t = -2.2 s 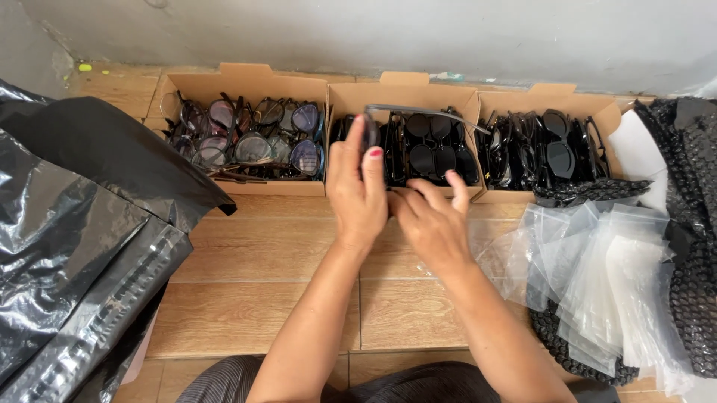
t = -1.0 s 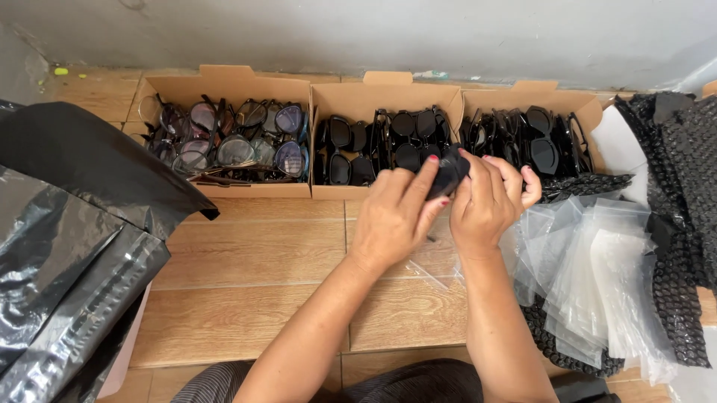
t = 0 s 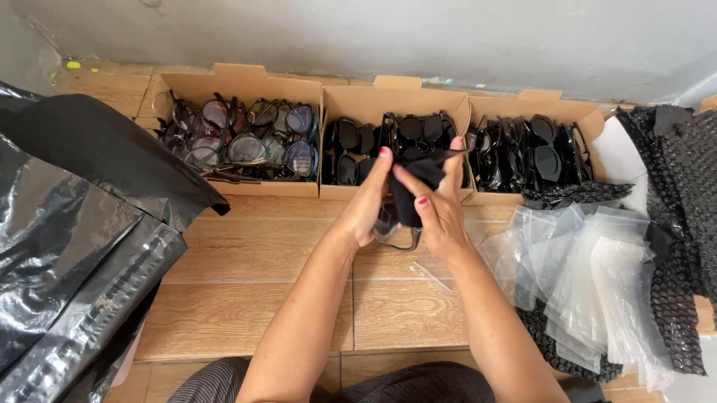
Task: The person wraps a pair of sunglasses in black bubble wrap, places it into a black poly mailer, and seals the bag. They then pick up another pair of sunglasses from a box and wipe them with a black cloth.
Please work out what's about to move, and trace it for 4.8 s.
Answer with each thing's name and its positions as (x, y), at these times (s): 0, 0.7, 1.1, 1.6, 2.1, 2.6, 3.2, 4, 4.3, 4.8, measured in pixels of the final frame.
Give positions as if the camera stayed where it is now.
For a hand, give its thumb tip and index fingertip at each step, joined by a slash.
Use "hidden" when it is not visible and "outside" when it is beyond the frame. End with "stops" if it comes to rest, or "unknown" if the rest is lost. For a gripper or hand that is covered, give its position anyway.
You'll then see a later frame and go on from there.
black cleaning cloth: (416, 187) (411, 180) (396, 201) (398, 198) (410, 183) (402, 189) (398, 204) (393, 202) (407, 182) (397, 186)
left hand: (384, 144)/(420, 176) (398, 166)/(405, 187) (378, 141)/(414, 179) (383, 152)/(401, 180) (389, 151)/(414, 178) (376, 145)/(405, 168) (388, 144)/(418, 169) (379, 150)/(405, 171) (391, 154)/(412, 188) (382, 150)/(405, 185)
right hand: (422, 194)/(400, 164) (418, 195)/(410, 168) (426, 203)/(396, 190) (419, 209)/(394, 189) (423, 199)/(404, 171) (426, 205)/(400, 187) (431, 208)/(403, 190) (426, 216)/(398, 192) (419, 203)/(407, 170) (411, 207)/(399, 173)

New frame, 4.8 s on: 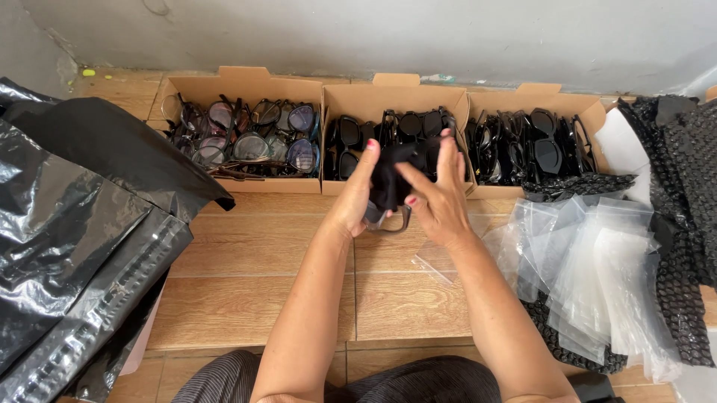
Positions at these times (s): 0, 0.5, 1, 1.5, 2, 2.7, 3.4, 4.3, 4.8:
gray-framed sunglasses: (390, 186) (400, 193) (393, 189) (391, 181) (391, 183) (366, 169) (383, 174) (369, 170) (377, 168)
black cleaning cloth: (397, 177) (396, 202) (403, 173) (388, 192) (389, 192) (372, 209) (375, 203) (368, 204) (374, 200)
left hand: (380, 140)/(404, 175) (392, 137)/(416, 166) (386, 141)/(411, 175) (368, 135)/(411, 156) (377, 127)/(400, 153) (355, 136)/(386, 140) (373, 144)/(400, 152) (358, 138)/(385, 140) (369, 140)/(396, 154)
right hand: (410, 196)/(398, 164) (415, 203)/(391, 176) (406, 189)/(406, 159) (404, 196)/(392, 186) (404, 196)/(389, 185) (395, 220)/(365, 208) (383, 225)/(367, 192) (383, 219)/(366, 205) (381, 218)/(375, 205)

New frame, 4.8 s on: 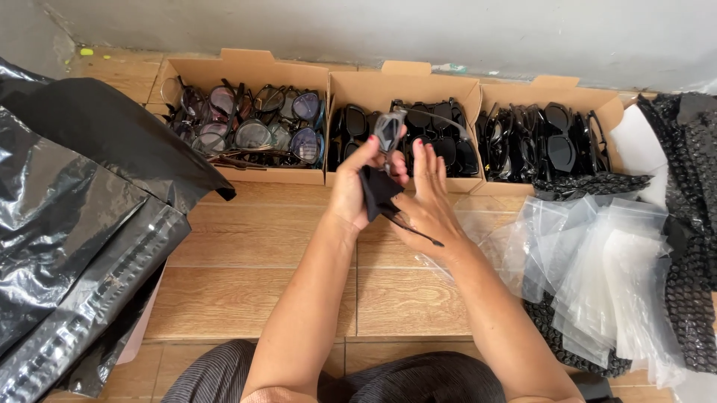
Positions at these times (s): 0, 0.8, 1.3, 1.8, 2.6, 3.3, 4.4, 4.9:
gray-framed sunglasses: (383, 160) (384, 162) (443, 175) (457, 155) (414, 132) (405, 133) (462, 145) (458, 191)
black cleaning cloth: (379, 193) (386, 203) (491, 172) (513, 149) (457, 168) (421, 177) (458, 186) (481, 174)
left hand: (375, 130)/(403, 146) (367, 133)/(403, 134) (390, 149)/(404, 138) (408, 165)/(399, 142) (425, 173)/(427, 170) (419, 157)/(421, 154) (416, 163)/(413, 137) (436, 195)/(438, 198)
right hand: (386, 212)/(380, 198) (383, 210)/(388, 205) (514, 168)/(489, 159) (547, 146)/(520, 156) (421, 209)/(429, 172) (430, 213)/(413, 184) (471, 165)/(471, 164) (497, 163)/(502, 172)

